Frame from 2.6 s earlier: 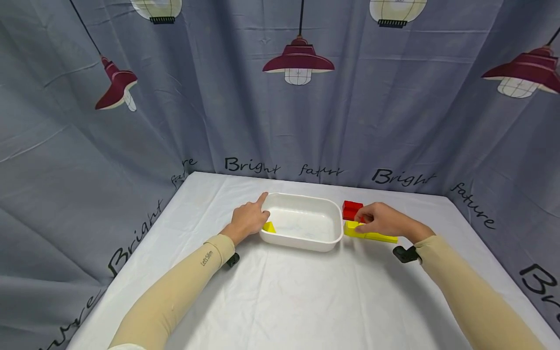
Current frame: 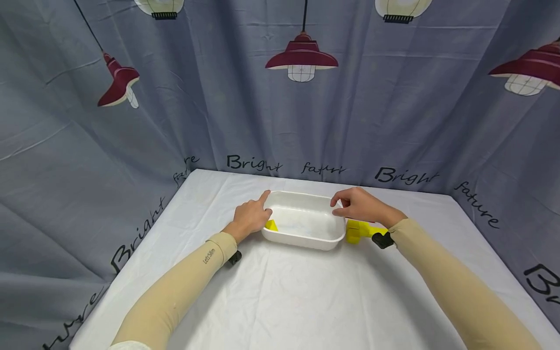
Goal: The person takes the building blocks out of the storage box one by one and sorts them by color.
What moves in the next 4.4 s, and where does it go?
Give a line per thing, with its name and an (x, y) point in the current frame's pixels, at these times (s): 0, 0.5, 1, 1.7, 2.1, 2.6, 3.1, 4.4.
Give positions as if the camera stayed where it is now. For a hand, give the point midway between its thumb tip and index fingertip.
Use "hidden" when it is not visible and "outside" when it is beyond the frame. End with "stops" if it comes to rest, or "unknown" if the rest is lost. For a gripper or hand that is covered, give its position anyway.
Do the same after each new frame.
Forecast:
long yellow rectangular block: (271, 226) (271, 226) (271, 226) (271, 226) (271, 226) (271, 226) (273, 225) (287, 224)
right hand: (339, 212) (320, 213) (305, 213) (295, 217) (288, 221) (281, 224) (281, 223) (300, 223)

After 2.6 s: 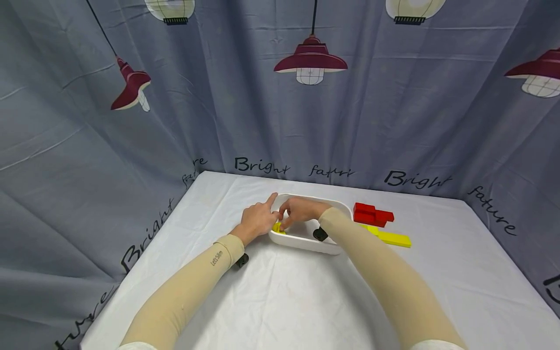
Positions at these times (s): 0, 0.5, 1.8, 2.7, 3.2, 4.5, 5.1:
long yellow rectangular block: (277, 228) (280, 227) (294, 227) (313, 220) (337, 218) (383, 244) (380, 245)
right hand: (288, 227) (288, 226) (308, 226) (328, 220) (351, 221) (397, 247) (395, 250)

